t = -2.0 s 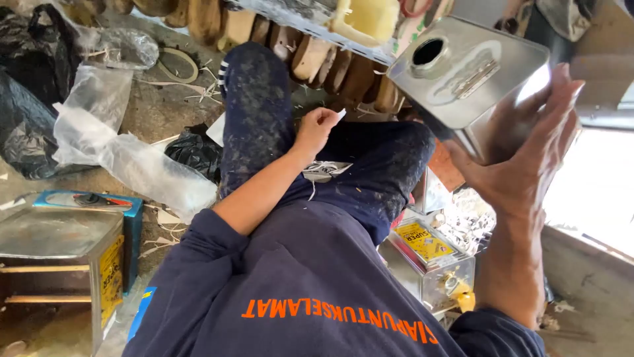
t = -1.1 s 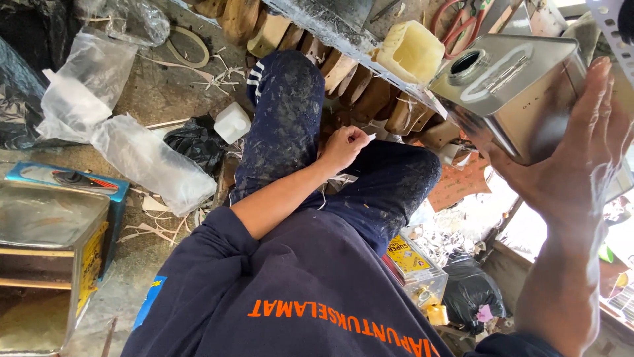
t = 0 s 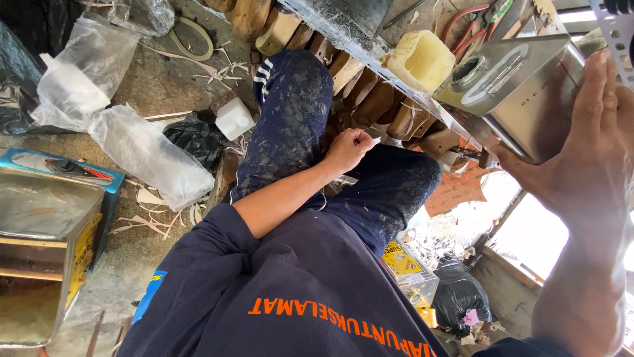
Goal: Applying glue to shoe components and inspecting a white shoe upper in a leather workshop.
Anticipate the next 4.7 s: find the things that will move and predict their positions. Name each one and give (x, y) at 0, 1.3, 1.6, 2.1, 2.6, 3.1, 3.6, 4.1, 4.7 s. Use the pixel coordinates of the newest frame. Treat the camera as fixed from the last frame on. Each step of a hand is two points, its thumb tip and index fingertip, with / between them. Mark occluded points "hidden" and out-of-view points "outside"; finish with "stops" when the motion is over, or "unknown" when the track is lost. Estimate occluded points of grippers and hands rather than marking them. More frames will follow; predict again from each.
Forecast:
plain silver metal can: (515, 97) (493, 170) (493, 183) (481, 199) (491, 228) (479, 231) (474, 228) (487, 249) (473, 229)
small white plastic cap: (374, 142) (453, 115) (439, 155) (480, 174) (471, 177) (460, 187) (502, 215) (495, 235) (483, 220)
left hand: (374, 141)/(369, 150) (433, 107)/(438, 116) (437, 155)/(431, 165) (475, 183)/(476, 184) (487, 192)/(480, 189) (464, 198)/(463, 196) (510, 233)/(499, 223) (498, 249)/(499, 246) (413, 201)/(426, 192)
right hand: (489, 143)/(601, 60) (459, 214)/(587, 221) (464, 226)/(586, 230) (450, 235)/(560, 249) (466, 262)/(563, 280) (454, 262)/(546, 281) (451, 263)/(542, 276) (461, 279)/(549, 293) (457, 241)/(505, 260)

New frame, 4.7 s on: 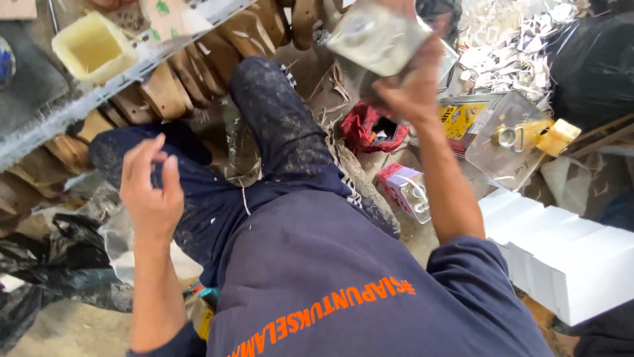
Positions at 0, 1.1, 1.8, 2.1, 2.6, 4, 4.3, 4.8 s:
plain silver metal can: (378, 42) (334, 91) (334, 91) hidden hidden hidden hidden hidden
pink FOX glue can: (406, 191) (405, 183) (395, 123) (270, 120) (219, 78) (182, 94) (154, 105) (9, 106)
small white plastic cap: (361, 27) (322, 91) (322, 91) hidden hidden hidden hidden hidden
small white plastic cap: (420, 209) hidden hidden (377, 92) (282, 20) (192, 62) (95, 69) (225, 131)
left hand: (165, 157)/(162, 138) (159, 174)/(149, 157) (334, 197)/(341, 168) (318, 179)/(287, 134) (275, 158)/(203, 116) (169, 105)/(155, 75) (49, 114)/(67, 120) (197, 139)/(208, 145)
right hand: (377, 76)/(440, 21) (393, 185)/(420, 150) (445, 143)/(510, 68) (367, 93)/(374, 44) (322, 138)/(334, 76) (240, 138)/(284, 67) (232, 136)/(250, 65) (151, 121)/outside

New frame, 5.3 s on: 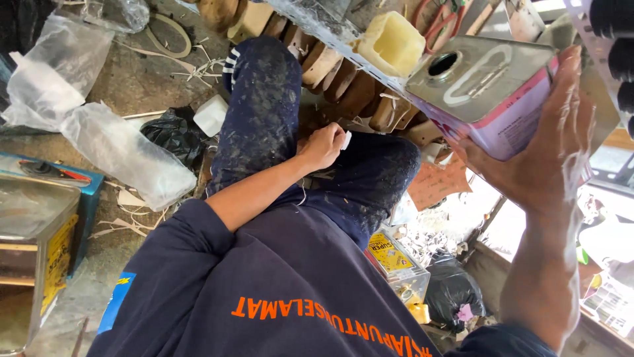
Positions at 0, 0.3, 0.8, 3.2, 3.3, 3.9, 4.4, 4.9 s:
pink FOX glue can: (485, 96) (487, 86) (487, 76) (540, 194) (541, 215) (451, 264) (366, 278) (336, 262)
small white plastic cap: (345, 140) (346, 141) (349, 141) (526, 134) (559, 160) (467, 237) (386, 265) (345, 269)
right hand: (450, 143)/(572, 68) (456, 131)/(570, 42) (458, 121)/(566, 20) (535, 253)/(618, 225) (517, 248)/(610, 274) (452, 265)/(503, 286) (371, 286)/(405, 304) (319, 272)/(338, 298)

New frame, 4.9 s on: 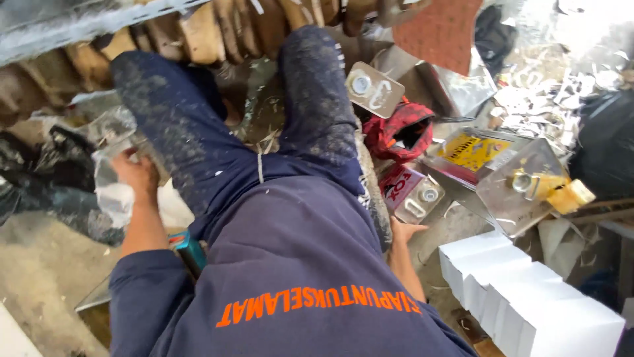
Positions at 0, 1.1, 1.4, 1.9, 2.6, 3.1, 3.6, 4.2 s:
pink FOX glue can: (411, 194) (401, 185) stops
left hand: (140, 157)/(132, 149) outside outside (189, 71)/(196, 77) (225, 65)/(224, 68) (231, 77)/(228, 73) (156, 31)/(131, 15) (104, 7)/outside
right hand: (391, 214)/(432, 230) outside outside outside (422, 158)/(437, 145) (388, 94)/(404, 71) outside outside

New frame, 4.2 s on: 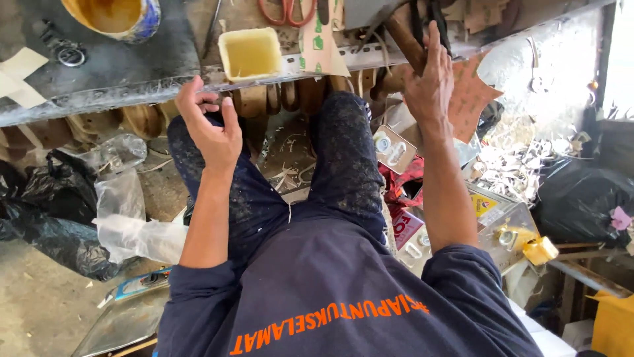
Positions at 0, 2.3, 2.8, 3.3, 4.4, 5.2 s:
thin glue-tipped stirring stick: hidden hidden hidden hidden (344, 204) (319, 211)
left hand: (223, 98)/(201, 80) (374, 16)/outside (365, 30)/outside (366, 28)/outside (220, 157)/(234, 161) (297, 201)/(299, 193)

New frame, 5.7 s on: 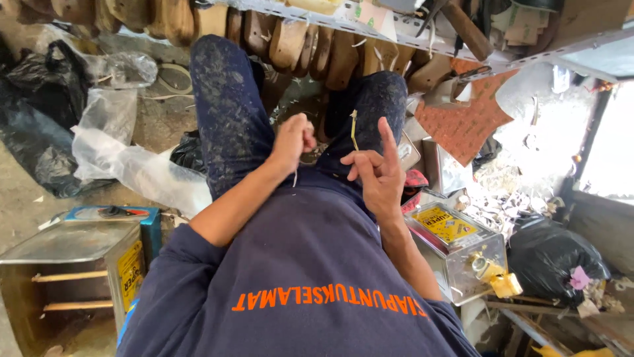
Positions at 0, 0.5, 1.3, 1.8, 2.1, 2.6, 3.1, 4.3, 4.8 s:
thin glue-tipped stirring stick: (354, 132) (338, 146) (350, 120) (338, 35) outside outside outside outside outside
left hand: (313, 127)/(311, 139) (336, 127)/(339, 117) (333, 124)/(333, 114) (324, 140)/(323, 126) stops
right hand: (358, 157)/(385, 121) (347, 157)/(361, 127) (377, 126)/(404, 103) outside outside outside outside outside outside

